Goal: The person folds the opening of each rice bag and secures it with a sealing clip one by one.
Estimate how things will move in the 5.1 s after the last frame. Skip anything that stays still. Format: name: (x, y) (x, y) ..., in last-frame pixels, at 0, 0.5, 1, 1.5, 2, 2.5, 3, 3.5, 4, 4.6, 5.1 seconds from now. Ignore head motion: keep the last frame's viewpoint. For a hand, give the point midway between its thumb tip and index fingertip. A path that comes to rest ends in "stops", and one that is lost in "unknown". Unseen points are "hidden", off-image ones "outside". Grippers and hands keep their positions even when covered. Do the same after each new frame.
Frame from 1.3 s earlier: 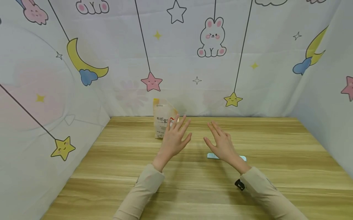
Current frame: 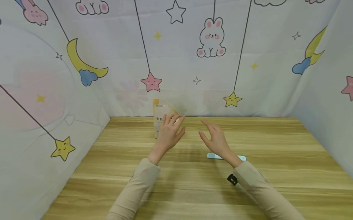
left hand: (181, 122) (180, 120) (179, 115) (177, 115) (174, 112) (171, 109) (170, 106) (169, 104) stops
right hand: (197, 126) (194, 124) (192, 122) (191, 121) (187, 121) (185, 119) (184, 118) (180, 115) (179, 112) (177, 111) (176, 109)

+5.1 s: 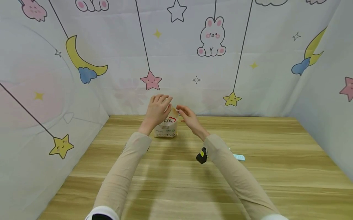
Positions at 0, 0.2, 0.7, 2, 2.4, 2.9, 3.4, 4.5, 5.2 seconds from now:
left hand: (169, 101) (169, 102) (169, 104) (170, 104) (170, 106) (168, 109) stops
right hand: (175, 108) (175, 108) (174, 109) (172, 111) (172, 111) stops

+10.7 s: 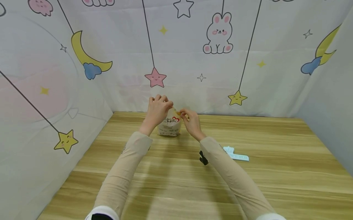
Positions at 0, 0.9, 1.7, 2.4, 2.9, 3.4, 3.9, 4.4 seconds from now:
right hand: (176, 114) (177, 113) (177, 114) (177, 115) (177, 116) (178, 117) (182, 118) (183, 120)

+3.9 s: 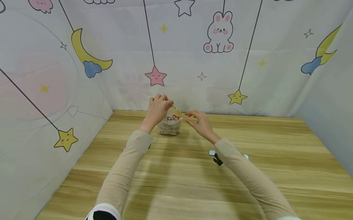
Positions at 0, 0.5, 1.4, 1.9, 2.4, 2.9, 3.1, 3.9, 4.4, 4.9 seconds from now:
right hand: (182, 117) (183, 119) (188, 125) (190, 127) (195, 129) (198, 132) (199, 133) (203, 137) (207, 140) (209, 143)

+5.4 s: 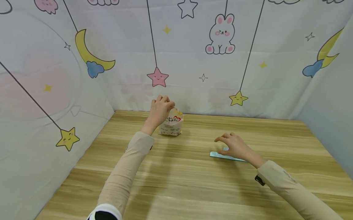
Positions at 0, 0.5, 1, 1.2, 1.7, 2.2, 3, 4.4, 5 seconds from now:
right hand: (212, 146) (215, 148) (217, 149) (217, 150) (218, 152) (219, 152) (219, 152) stops

